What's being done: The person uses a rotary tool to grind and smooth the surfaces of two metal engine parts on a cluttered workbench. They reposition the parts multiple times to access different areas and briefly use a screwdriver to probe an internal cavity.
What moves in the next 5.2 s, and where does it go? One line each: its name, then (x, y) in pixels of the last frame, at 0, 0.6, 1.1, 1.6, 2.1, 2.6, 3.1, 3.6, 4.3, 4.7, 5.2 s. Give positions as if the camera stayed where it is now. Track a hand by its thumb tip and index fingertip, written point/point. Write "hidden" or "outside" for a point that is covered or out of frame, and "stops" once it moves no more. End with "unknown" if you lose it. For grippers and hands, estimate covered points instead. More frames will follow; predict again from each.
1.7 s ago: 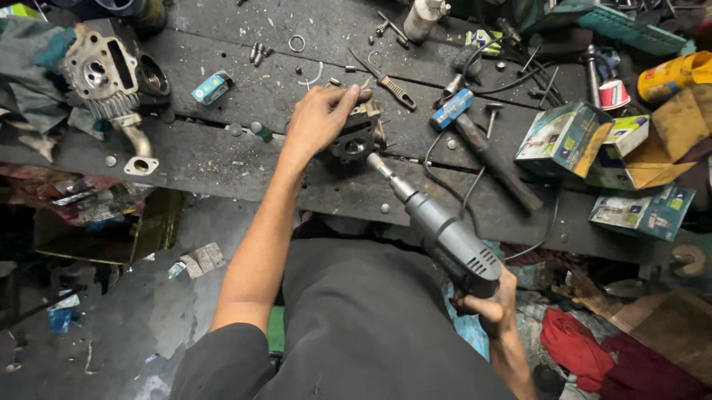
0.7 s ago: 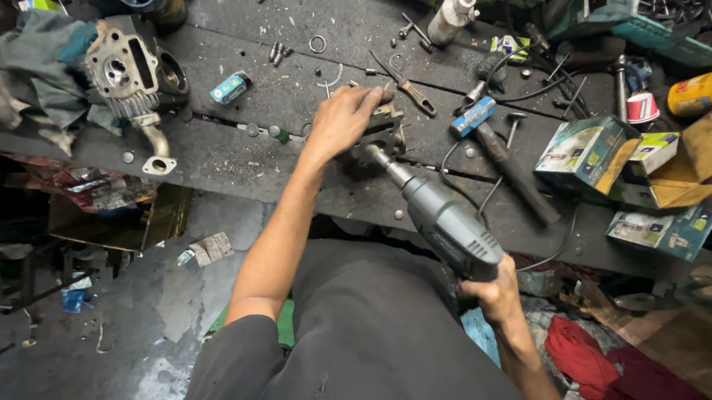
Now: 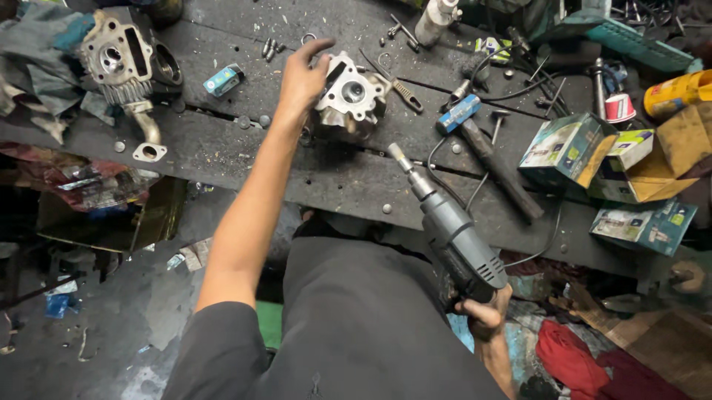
small metal cylinder head without pipe: (350, 100) (361, 131) (365, 133) (368, 127) (367, 115) (370, 108) (367, 137) (368, 136) (331, 188) stops
gray corded electric drill: (458, 239) (440, 206) (418, 152) (421, 84) (526, 215) (537, 260) (492, 257) (469, 253) (429, 159) (425, 156) (409, 147)
green-handled screwdriver: (264, 126) (264, 126) (264, 126) (264, 126) (264, 126) (264, 126) (264, 126) (264, 126) (264, 126) (264, 126) (247, 130)
left hand: (336, 61)/(339, 43) (368, 171)/(316, 116) (370, 168)/(318, 112) (372, 167)/(319, 110) (385, 158)/(326, 99) (374, 158)/(369, 88) (349, 161)/(373, 114) (347, 162)/(377, 115) (352, 239)/(319, 205) (306, 221)/(301, 212) (260, 132)/(236, 106)
right hand: (470, 306)/(460, 273) (455, 267)/(464, 213) (456, 199)/(432, 122) (482, 110)/(445, 54) (563, 282)/(562, 227) (540, 333)/(532, 296) (511, 326)/(503, 282) (465, 310)/(497, 265) (444, 223)/(441, 179) (439, 213)/(436, 161) (430, 210)/(437, 163)

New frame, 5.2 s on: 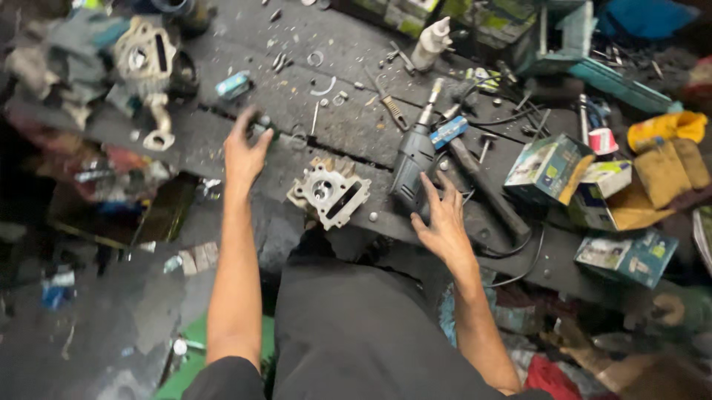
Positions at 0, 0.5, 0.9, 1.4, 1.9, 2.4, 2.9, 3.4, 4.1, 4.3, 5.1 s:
small metal cylinder head without pipe: (330, 192) (325, 193) (321, 194) (342, 194) (339, 199) (342, 196) (340, 196) (343, 189) (324, 173) stops
green-handled screwdriver: (258, 129) (359, 172) (424, 166) (377, 160) (326, 168) (332, 178) (317, 187) (314, 203) (315, 219) (312, 217) (301, 211)
left hand: (269, 132)/(252, 107) (334, 174)/(347, 147) (321, 190)/(300, 147) (336, 204)/(315, 160) (331, 219)/(312, 171) (333, 219)/(314, 172) (331, 219)/(314, 175) (333, 217)/(316, 172) (315, 228)/(317, 190) (312, 249)/(324, 226) (310, 253)/(316, 226)
right hand: (414, 219)/(422, 174) (341, 171)/(362, 120) (443, 176)/(420, 152) (393, 177)/(376, 176) (326, 170)/(321, 187) (324, 184)/(324, 207) (285, 203)/(296, 216) (276, 223)/(289, 230) (286, 260)/(292, 248) (290, 247)/(299, 227) (268, 227)/(283, 198)

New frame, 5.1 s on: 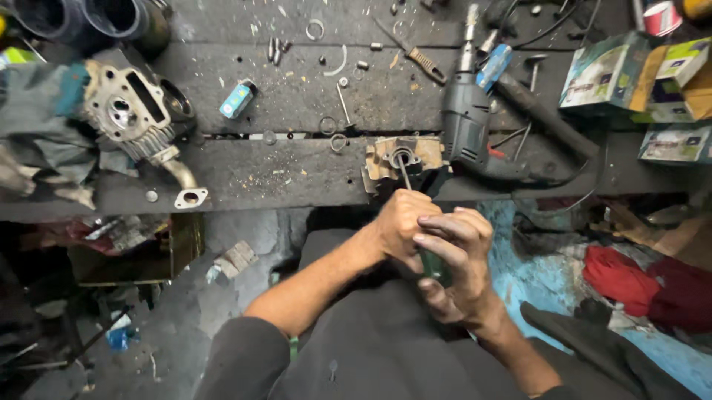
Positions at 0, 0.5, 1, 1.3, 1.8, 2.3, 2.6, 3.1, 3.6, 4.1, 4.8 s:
small metal cylinder head without pipe: (405, 164) (405, 164) (390, 160) (406, 129) (406, 129) (406, 152) (394, 166) (395, 156) (411, 143) (405, 142) (405, 142)
green-handled screwdriver: (421, 228) (403, 242) (397, 199) (429, 201) (499, 222) (557, 177) (561, 162) (600, 136) (697, 92) outside outside
left hand: (435, 263)/(434, 233) (442, 232)/(417, 236) (437, 238)/(428, 229) (440, 196)/(436, 191) (488, 228)/(513, 186) (430, 189)/(446, 159) (415, 207)/(435, 166) (435, 188)/(435, 123) (420, 158)/(414, 139) (356, 255)/(356, 242) (326, 228)/(329, 228)
right hand: (422, 275)/(424, 236) (443, 317)/(424, 285) (360, 305)/(335, 283) (411, 272)/(397, 261) (494, 237)/(538, 220) (578, 192)/(622, 199) (587, 163)/(643, 165) (657, 151)/(628, 147) outside/(679, 105) outside outside

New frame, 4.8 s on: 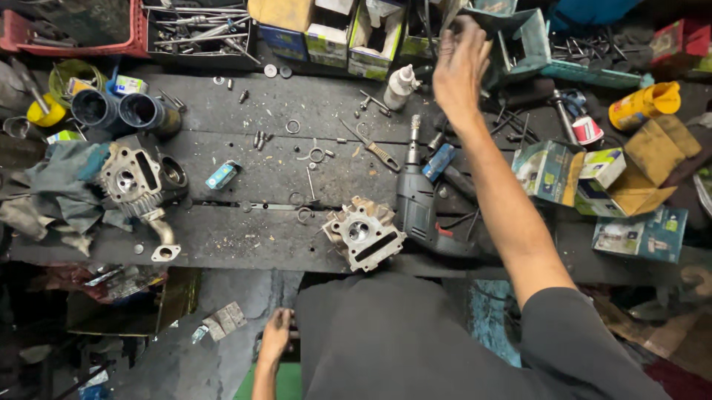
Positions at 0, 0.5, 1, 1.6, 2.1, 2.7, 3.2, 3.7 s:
green-handled screwdriver: (460, 76) (444, 77) (444, 77) (444, 77) hidden hidden hidden hidden
black smartphone: hidden hidden hidden hidden hidden (257, 380) (235, 389) (230, 376)
left hand: (294, 315)/(299, 315) (301, 333)/(308, 311) (317, 311)/(321, 297) (281, 336)/(287, 317) (285, 347)/(288, 321) outside/(248, 387) outside (213, 398)/(199, 396)
right hand: (445, 41)/(457, 26) (463, 136)/(478, 116) (475, 196)/(481, 188) (464, 207)/(463, 206) (417, 223)/(410, 220) (281, 327)/(271, 323) (235, 339)/(245, 334) (238, 347)/(248, 358)

